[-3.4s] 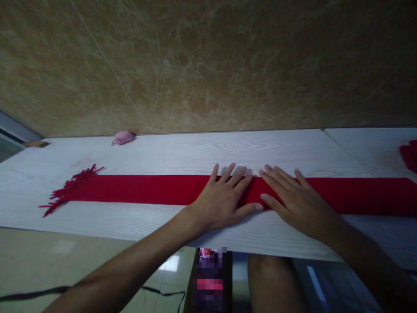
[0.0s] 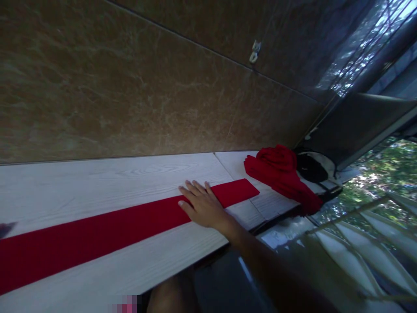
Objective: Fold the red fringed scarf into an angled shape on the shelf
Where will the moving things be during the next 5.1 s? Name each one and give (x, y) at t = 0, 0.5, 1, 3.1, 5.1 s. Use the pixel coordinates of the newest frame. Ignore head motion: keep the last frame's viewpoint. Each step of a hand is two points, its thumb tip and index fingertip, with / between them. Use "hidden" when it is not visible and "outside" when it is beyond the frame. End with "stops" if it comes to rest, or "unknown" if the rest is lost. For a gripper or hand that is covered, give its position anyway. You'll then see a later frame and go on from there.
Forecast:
right hand: (179, 203)/(179, 189) (239, 184)/(234, 178) (228, 181)/(224, 172) (220, 176)/(216, 168) (225, 177)/(224, 169)

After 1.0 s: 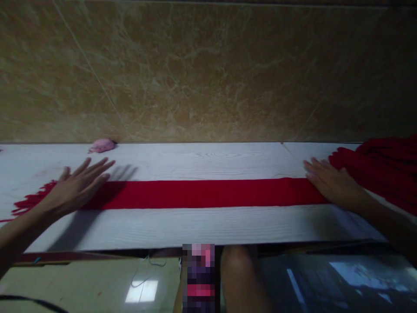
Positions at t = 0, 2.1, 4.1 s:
right hand: (305, 176)/(297, 164) (295, 168)/(288, 159) (302, 170)/(299, 161)

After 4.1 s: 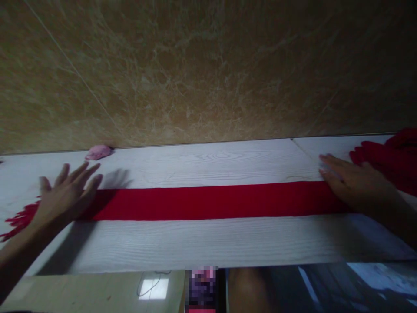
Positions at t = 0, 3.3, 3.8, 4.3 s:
right hand: (320, 171)/(315, 159) (331, 180)/(319, 170) unknown

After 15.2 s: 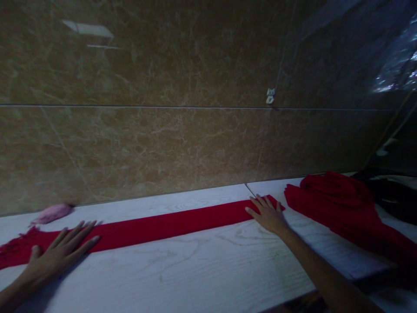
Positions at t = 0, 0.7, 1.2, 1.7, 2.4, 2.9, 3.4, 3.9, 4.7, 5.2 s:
red fringed scarf: (173, 225) (181, 222) (168, 225) (165, 225) (154, 227) (150, 227) (152, 226) (148, 228) (159, 233) (166, 231)
right hand: (247, 208)/(249, 197) (272, 199)/(277, 204) (268, 198)/(269, 203) unknown

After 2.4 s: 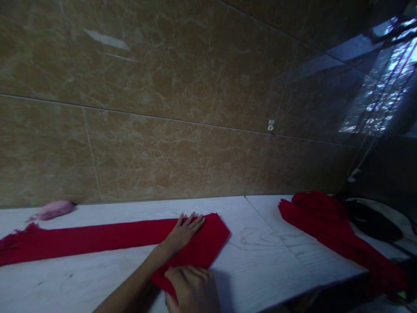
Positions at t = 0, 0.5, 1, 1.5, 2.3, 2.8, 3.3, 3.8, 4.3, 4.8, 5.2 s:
red fringed scarf: (160, 231) (156, 231) (157, 231) (155, 231) (177, 233) (178, 233) (185, 226) stops
left hand: (193, 234)/(204, 220) (195, 235)/(202, 219) (194, 236)/(202, 218) (193, 232)/(194, 228) (222, 209)/(207, 201) (207, 229)/(191, 214) (189, 288)/(176, 275) (173, 297)/(173, 271) (174, 281)/(172, 261) (220, 229)/(214, 215) (221, 234)/(215, 220)
right hand: (166, 291)/(163, 280) (156, 308)/(153, 293) (190, 249)/(185, 242) (221, 217)/(220, 214) (233, 246)/(211, 251) (241, 219)/(223, 216) (236, 220)/(220, 214) (232, 218)/(218, 215) (234, 215)/(220, 211) (232, 214)/(218, 211) (241, 227)/(228, 226)

